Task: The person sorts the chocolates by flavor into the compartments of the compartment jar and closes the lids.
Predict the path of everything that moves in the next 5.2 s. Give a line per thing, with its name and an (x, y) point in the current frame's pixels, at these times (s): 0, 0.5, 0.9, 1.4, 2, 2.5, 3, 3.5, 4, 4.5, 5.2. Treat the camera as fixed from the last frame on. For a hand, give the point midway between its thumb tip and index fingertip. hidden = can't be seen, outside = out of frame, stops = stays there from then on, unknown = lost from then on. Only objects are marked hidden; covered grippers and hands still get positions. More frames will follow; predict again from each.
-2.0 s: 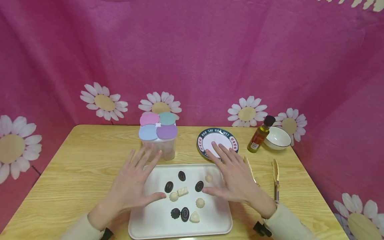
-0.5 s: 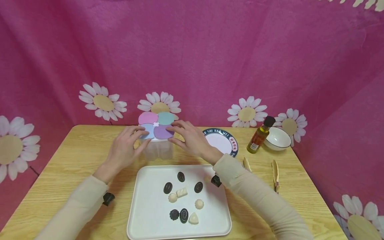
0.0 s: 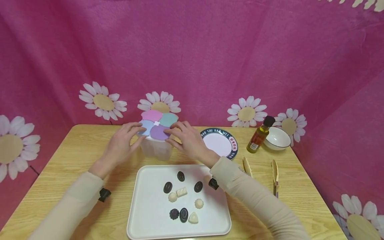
left hand: (149, 133) (151, 134) (157, 136) (157, 134) (156, 130) (156, 124) stops
right hand: (169, 136) (169, 136) (167, 136) (167, 134) (169, 129) (169, 122) (171, 119) (207, 137) (248, 165) (268, 183) (268, 191)

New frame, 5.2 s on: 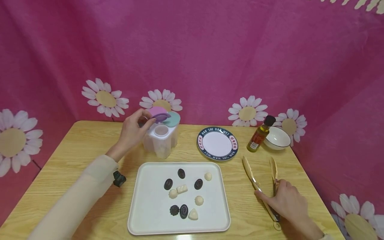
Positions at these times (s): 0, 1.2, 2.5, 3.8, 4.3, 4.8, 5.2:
yellow-tipped metal tongs: (265, 187) (272, 178) (237, 188) (222, 164) (195, 140) (190, 137) (207, 146)
round white chocolate: (208, 176) (208, 176) (208, 176) (193, 150) (168, 128) (162, 151) (162, 151)
right hand: (267, 190) (275, 182) (245, 190) (229, 166) (205, 144) (201, 140) (214, 148)

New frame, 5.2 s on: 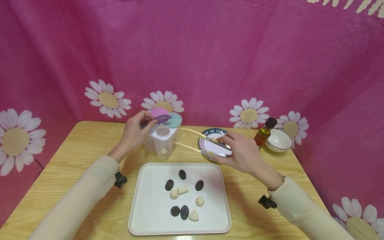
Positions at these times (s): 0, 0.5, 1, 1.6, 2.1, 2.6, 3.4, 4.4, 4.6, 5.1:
yellow-tipped metal tongs: (209, 147) (218, 170) (215, 187) (212, 189) (213, 183) (209, 153) (194, 132) (210, 148) (211, 156) (212, 178)
rectangular white chocolate: (183, 190) (183, 190) (183, 190) (183, 192) (183, 185) (178, 150) (164, 129) hidden hidden hidden
right hand: (216, 149) (226, 170) (223, 186) (220, 187) (222, 181) (220, 155) (203, 134) (220, 149) (222, 157) (224, 177)

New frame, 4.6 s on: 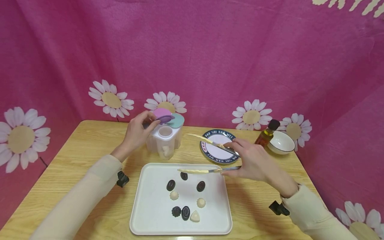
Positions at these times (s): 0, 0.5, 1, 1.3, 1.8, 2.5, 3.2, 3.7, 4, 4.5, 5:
yellow-tipped metal tongs: (213, 157) (214, 179) (208, 193) (206, 194) (204, 193) (208, 160) (198, 132) (207, 135) (227, 151) (237, 183) (236, 205)
round swirled white chocolate: (174, 195) (174, 195) (174, 195) (174, 195) (173, 195) (175, 156) (168, 127) hidden hidden hidden hidden
right hand: (224, 158) (226, 179) (219, 192) (217, 192) (215, 191) (221, 162) (210, 135) (220, 139) (236, 153) (249, 184) (245, 206)

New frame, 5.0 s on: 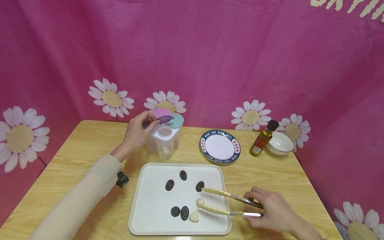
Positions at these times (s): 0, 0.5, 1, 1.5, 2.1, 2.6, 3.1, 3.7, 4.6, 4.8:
yellow-tipped metal tongs: (235, 205) (232, 209) (232, 199) (220, 165) (202, 138) (195, 133) (212, 146) (234, 183) (228, 220) (227, 221)
round ridged white chocolate: (200, 202) (199, 203) (198, 191) (190, 157) (171, 131) hidden hidden hidden hidden hidden
right hand: (244, 206) (241, 211) (241, 200) (232, 168) (213, 142) (207, 137) (224, 148) (245, 185) (237, 219) (236, 219)

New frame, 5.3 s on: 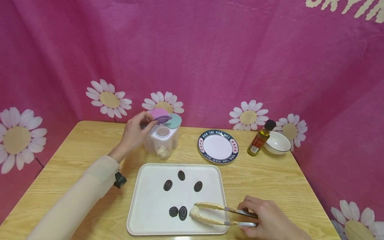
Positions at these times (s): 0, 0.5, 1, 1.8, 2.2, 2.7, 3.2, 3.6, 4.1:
yellow-tipped metal tongs: (228, 216) (227, 180) (207, 151) (191, 134) (199, 136) (220, 149) (246, 167) (264, 180) (267, 184)
triangular white chocolate: (194, 211) (193, 172) (175, 146) (162, 131) hidden hidden hidden hidden hidden
right hand: (238, 216) (237, 183) (220, 155) (203, 137) (210, 140) (229, 151) (254, 169) (271, 183) (273, 187)

